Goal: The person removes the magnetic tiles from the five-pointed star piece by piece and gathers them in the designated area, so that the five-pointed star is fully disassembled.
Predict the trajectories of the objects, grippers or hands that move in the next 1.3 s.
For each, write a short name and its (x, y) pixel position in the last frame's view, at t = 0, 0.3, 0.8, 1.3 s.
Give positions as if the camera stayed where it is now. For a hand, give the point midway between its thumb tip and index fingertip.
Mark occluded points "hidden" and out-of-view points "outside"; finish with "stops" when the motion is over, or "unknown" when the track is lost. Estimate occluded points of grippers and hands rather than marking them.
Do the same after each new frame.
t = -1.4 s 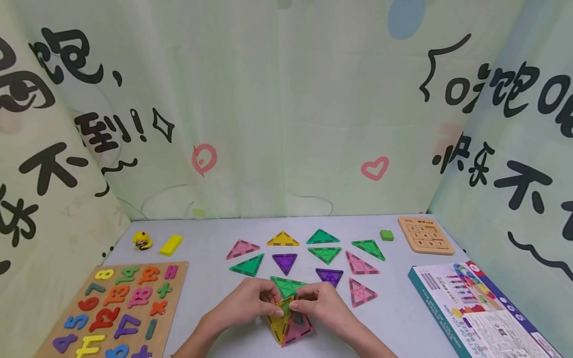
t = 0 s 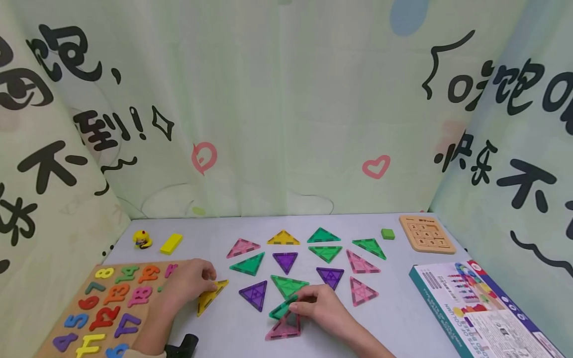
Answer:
pink triangular magnetic tile: (285, 328) (282, 322) (279, 317) (254, 321)
left hand: (227, 281) (251, 280) (277, 314) (249, 311)

